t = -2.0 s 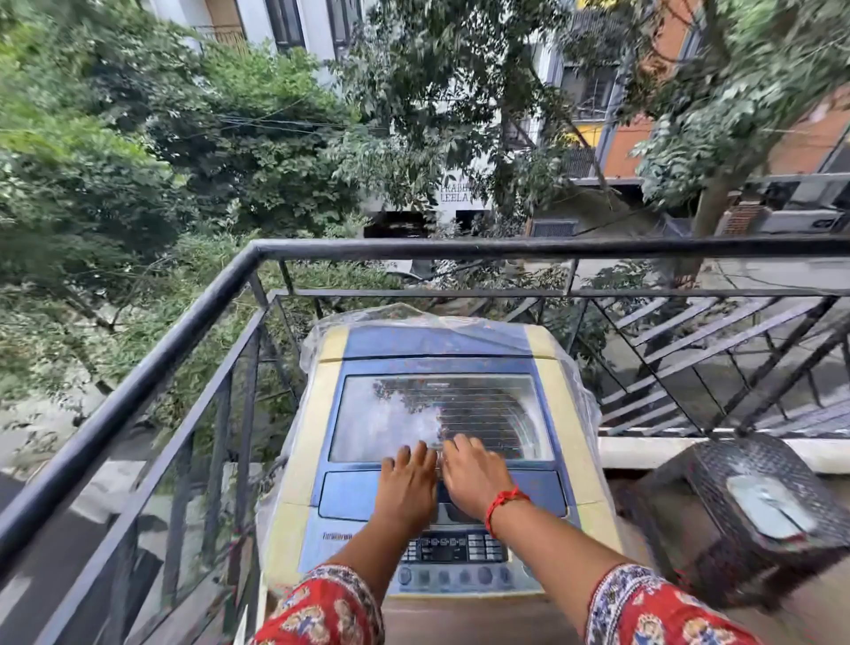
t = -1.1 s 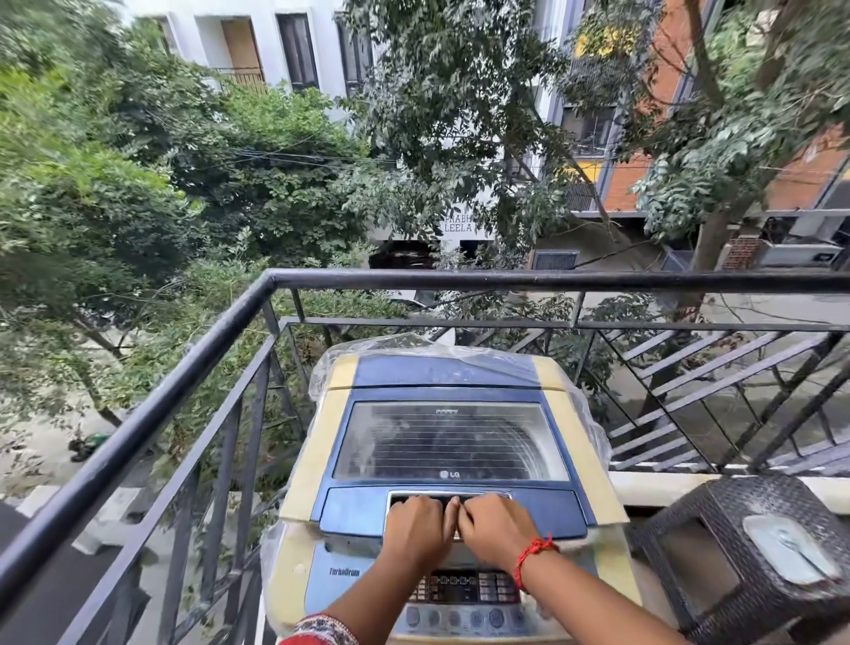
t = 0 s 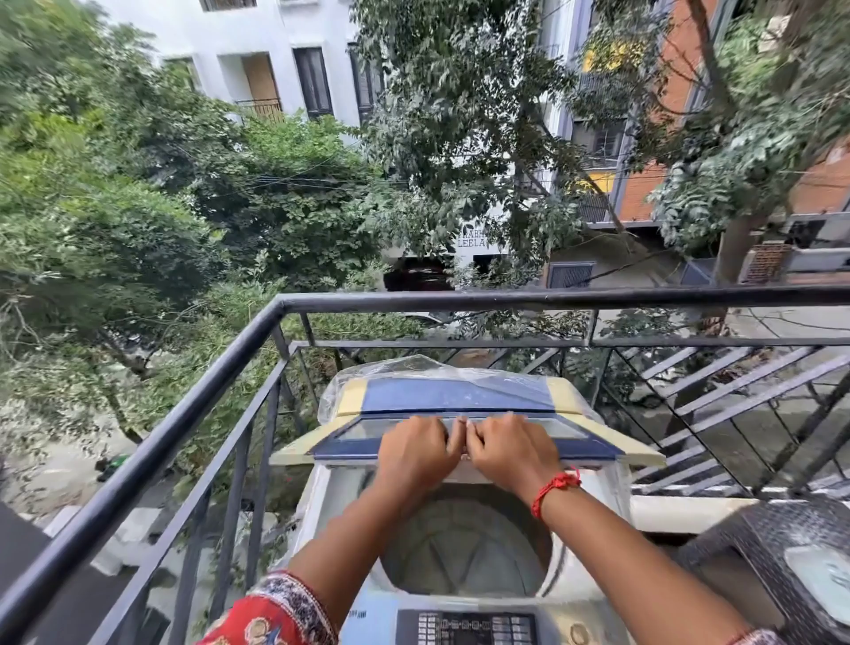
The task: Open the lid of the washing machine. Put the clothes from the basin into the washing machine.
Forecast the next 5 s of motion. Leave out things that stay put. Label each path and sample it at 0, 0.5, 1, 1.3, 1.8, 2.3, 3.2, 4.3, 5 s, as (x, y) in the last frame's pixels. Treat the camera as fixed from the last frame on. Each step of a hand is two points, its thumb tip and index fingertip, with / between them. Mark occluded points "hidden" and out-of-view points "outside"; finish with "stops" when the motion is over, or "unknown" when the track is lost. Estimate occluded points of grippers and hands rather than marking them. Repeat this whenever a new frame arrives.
washing machine lid with glass window: (465, 436) (461, 395) (447, 371) (442, 358) (449, 343) (450, 342) (438, 362) stops
left hand: (464, 414)/(430, 451) (460, 348)/(430, 383) (447, 289)/(437, 301) (444, 275)/(434, 257) (441, 274)/(429, 262) (442, 269)/(430, 257) (413, 268)/(394, 230) (718, 394)/(737, 335) outside
right hand: (469, 423)/(488, 442) (466, 350)/(483, 372) (462, 289)/(474, 307) (460, 268)/(474, 289) (463, 249)/(478, 272) (449, 255)/(458, 266) (422, 257)/(419, 222) (753, 396)/(785, 343) outside

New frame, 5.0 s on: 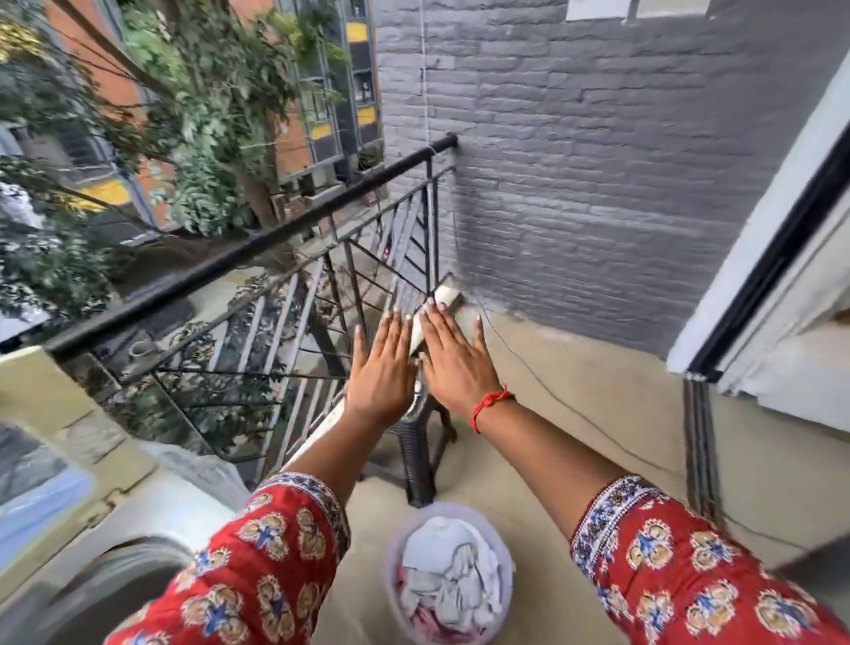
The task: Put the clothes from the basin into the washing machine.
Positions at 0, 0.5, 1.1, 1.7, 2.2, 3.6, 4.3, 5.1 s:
white clothes: (449, 569) (449, 569) (449, 569) (449, 569) (449, 569) (450, 527) (463, 446) (461, 401)
left hand: (411, 361)/(403, 317) (440, 437)/(438, 400) (446, 489)/(441, 457) (443, 517)/(439, 487) (448, 566)/(439, 523) (446, 535)/(443, 509) (462, 462)/(455, 429) (459, 417)/(447, 362)
right hand: (424, 352)/(426, 309) (451, 436)/(456, 400) (452, 489)/(456, 456) (447, 521)/(453, 493) (436, 571)/(445, 526) (449, 520)/(443, 503) (461, 444)/(449, 420) (469, 392)/(447, 358)

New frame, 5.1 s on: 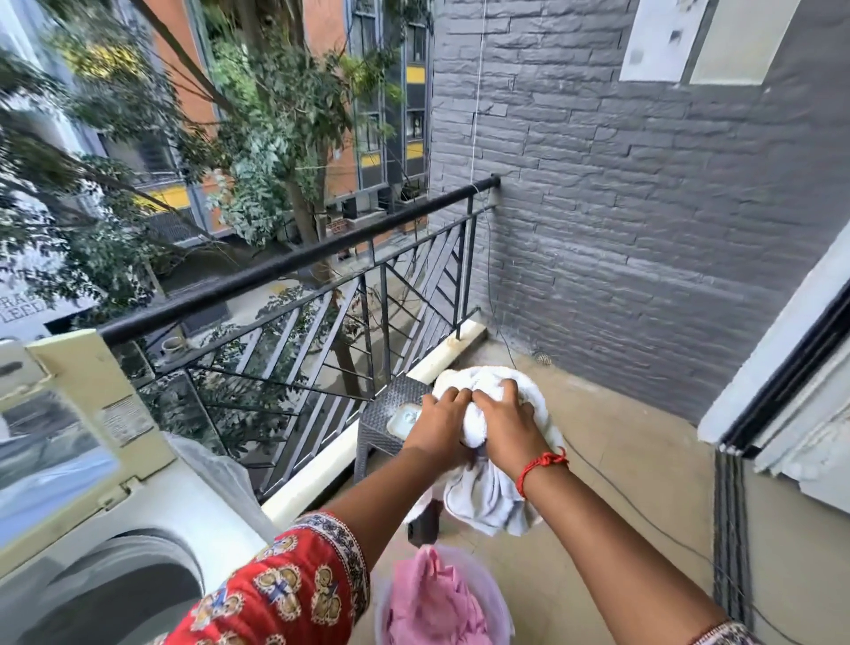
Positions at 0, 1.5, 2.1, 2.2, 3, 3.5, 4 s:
white clothes: (481, 439) outside outside outside outside outside outside
left hand: (476, 455)/(470, 397) outside outside outside outside outside (142, 625)/(131, 541)
right hand: (490, 431)/(471, 393) outside outside outside outside outside (149, 611)/(145, 551)

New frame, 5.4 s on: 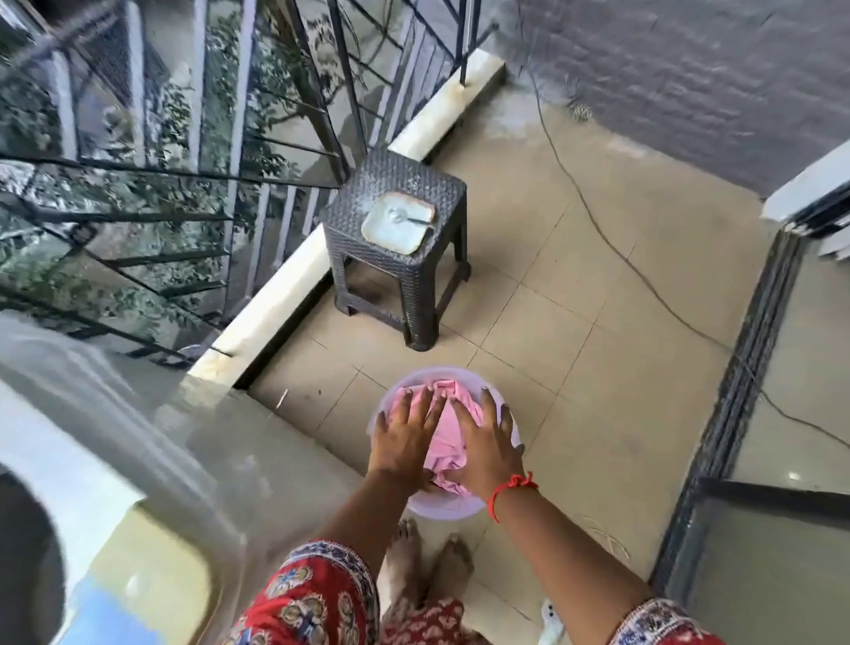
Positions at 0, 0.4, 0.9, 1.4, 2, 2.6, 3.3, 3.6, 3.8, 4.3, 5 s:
pink cloth: (444, 428) (444, 428) (439, 429) (438, 429) (450, 409) (435, 364) outside outside outside outside (52, 606)
left hand: (440, 471)/(436, 391) (442, 461)/(434, 407) (437, 458)/(435, 412) (438, 442)/(436, 429) (453, 427)/(447, 408) (448, 405)/(427, 359) outside outside outside outside outside
right hand: (437, 473)/(455, 395) (426, 453)/(448, 402) (428, 456)/(441, 414) (440, 440)/(435, 424) (456, 420)/(446, 406) (460, 395)/(421, 348) outside outside outside outside outside

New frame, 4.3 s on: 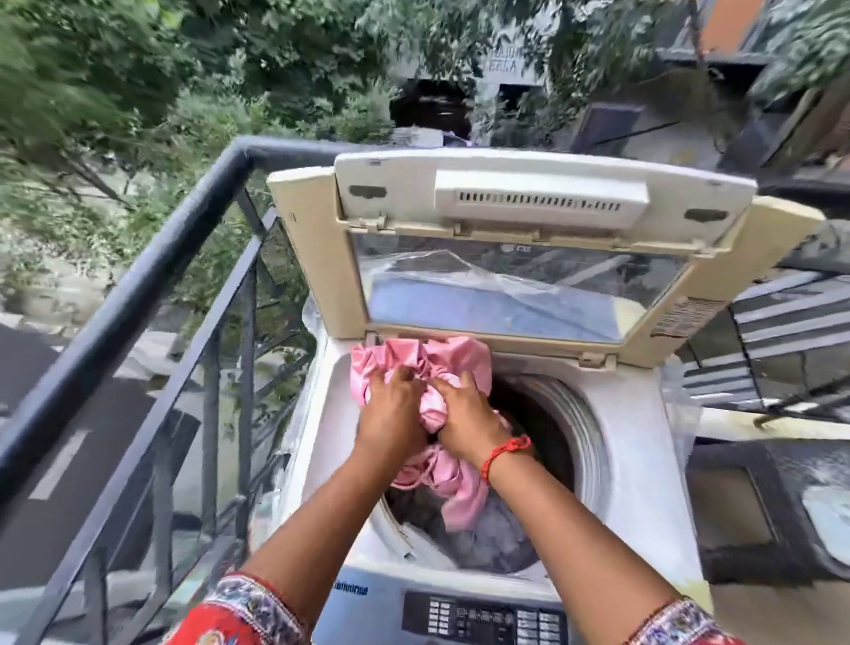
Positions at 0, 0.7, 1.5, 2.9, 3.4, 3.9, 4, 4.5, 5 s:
pink cloth: (433, 412) (482, 482) stops
left hand: (424, 423)/(424, 393) (464, 465)/(450, 402) (504, 482)/(511, 411) outside unknown
right hand: (448, 417)/(424, 383) (463, 470)/(459, 405) (499, 482)/(521, 409) outside unknown

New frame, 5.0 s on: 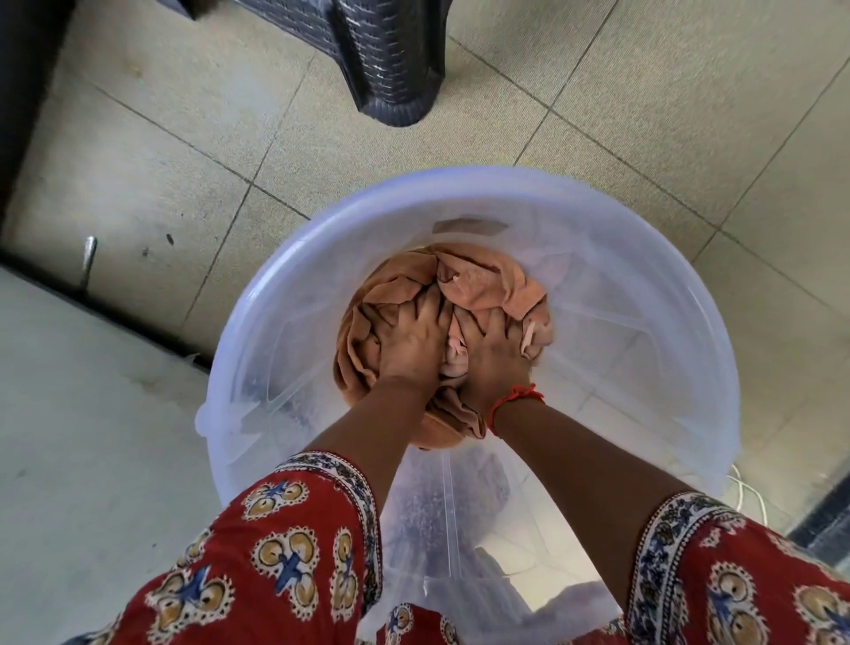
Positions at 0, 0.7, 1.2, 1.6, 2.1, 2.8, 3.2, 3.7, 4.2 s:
orange-brown cloth: (444, 339) (444, 362) hidden hidden hidden hidden hidden hidden hidden
left hand: (439, 342)/(443, 286) (424, 348)/(434, 338) unknown

